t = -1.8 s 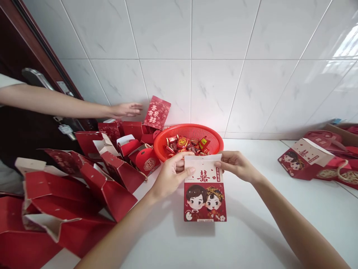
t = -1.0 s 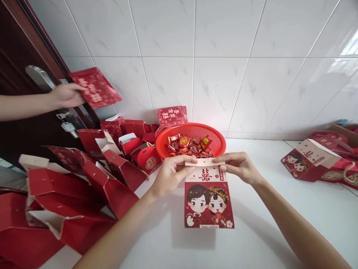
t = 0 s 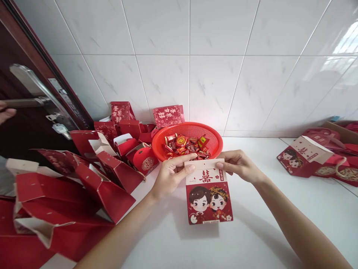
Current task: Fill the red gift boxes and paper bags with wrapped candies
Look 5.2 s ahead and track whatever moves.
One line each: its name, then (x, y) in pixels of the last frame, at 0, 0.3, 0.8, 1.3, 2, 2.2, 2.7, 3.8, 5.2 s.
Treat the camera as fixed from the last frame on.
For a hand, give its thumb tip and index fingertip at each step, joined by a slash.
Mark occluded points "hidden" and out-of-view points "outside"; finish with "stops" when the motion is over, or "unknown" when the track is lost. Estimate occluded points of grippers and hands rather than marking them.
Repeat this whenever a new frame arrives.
red gift box with cartoon wedding couple: (209, 192) (242, 161) (286, 154) (282, 155) stops
plain red gift box with slot window: (109, 193) (109, 193) (109, 193) (109, 193) (109, 193) (109, 193) (113, 203) (194, 183) (198, 204)
left hand: (197, 165)/(198, 156) (204, 171)/(201, 169) (222, 211)/(221, 212) (221, 213)/(222, 213) (163, 195)/(172, 188) (106, 171)/(112, 166) (110, 191)/(102, 203) (186, 168)/(189, 164) (192, 180)/(202, 182)
right hand: (216, 166)/(216, 173) (256, 140)/(256, 147) (302, 148)/(304, 153) unknown

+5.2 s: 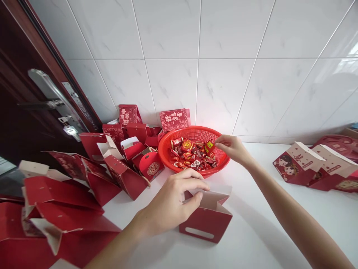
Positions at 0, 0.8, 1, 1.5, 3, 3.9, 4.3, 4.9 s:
left hand: (201, 192)/(212, 194) (198, 154)/(196, 155) (194, 147)/(195, 147) (185, 175)/(193, 165) (193, 150)/(192, 156) (184, 158)/(187, 158) (187, 162)/(189, 161) (189, 165)/(189, 161)
right hand: (215, 145)/(213, 147) (213, 156)/(204, 154) (212, 156)/(206, 157) (209, 174)/(206, 165) (207, 166)/(205, 163) (210, 159)/(204, 157) (199, 167)/(197, 168) (197, 156)/(194, 155)

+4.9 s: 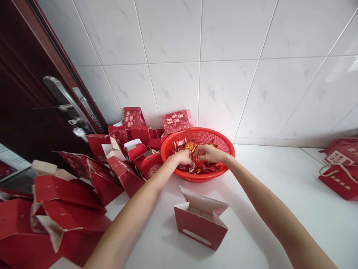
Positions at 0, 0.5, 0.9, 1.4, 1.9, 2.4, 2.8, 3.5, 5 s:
left hand: (191, 168)/(190, 164) (202, 148)/(197, 145) (200, 146)/(196, 143) (202, 141)/(200, 146) (199, 138)/(199, 146) (202, 142)/(198, 148) (202, 143)/(198, 148) (201, 144)/(196, 150) (197, 146)/(195, 135)
right hand: (199, 159)/(196, 158) (201, 141)/(201, 140) (199, 143)/(197, 142) (197, 143)/(201, 144) (201, 133)/(209, 138) (199, 139)/(203, 139) (202, 137)/(205, 138) (201, 144)/(201, 141) (198, 143)/(200, 143)

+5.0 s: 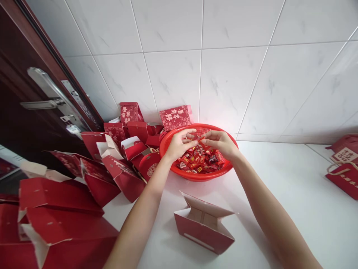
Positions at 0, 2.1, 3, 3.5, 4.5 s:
handful of wrapped candies: (200, 140) (216, 134) (215, 134) (215, 135) (206, 135)
right hand: (200, 140)/(202, 141) (216, 128)/(216, 128) (215, 128)/(216, 128) (214, 128)/(216, 129) (207, 134)/(208, 132)

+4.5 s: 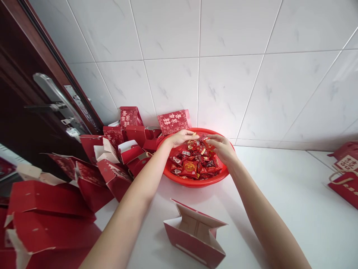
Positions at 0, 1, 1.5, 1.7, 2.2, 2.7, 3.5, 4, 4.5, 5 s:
left hand: (201, 139)/(198, 141) (202, 140)/(197, 142) (188, 158)/(184, 154) (186, 162)/(182, 156) (195, 158)/(192, 155) (196, 155)/(194, 154) (185, 165)/(190, 163) (187, 170)/(187, 163) (195, 153)/(192, 156) (197, 146)/(197, 143)
right hand: (204, 140)/(205, 138) (203, 140)/(205, 142) (207, 136)/(208, 137) (208, 137)/(208, 137) (209, 135)/(209, 136) (210, 134)/(210, 136) (211, 134)/(211, 135) (211, 135)/(211, 135) (211, 134)/(211, 136) (206, 135)/(205, 137)

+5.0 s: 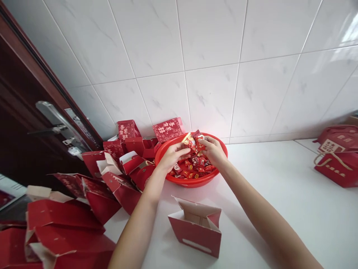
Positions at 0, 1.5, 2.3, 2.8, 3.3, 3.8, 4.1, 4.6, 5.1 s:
handful of wrapped candies: (194, 142) (194, 146) (194, 146) (194, 142) (195, 144) (194, 143) (194, 142) (195, 144) (182, 190)
right hand: (198, 138)/(198, 139) (195, 149)/(196, 146) (195, 149)/(195, 143) (193, 146)/(195, 140) (194, 146)/(196, 142) (195, 146)/(196, 142) (196, 145)/(197, 140) (195, 147)/(198, 142) (196, 190)/(195, 172)

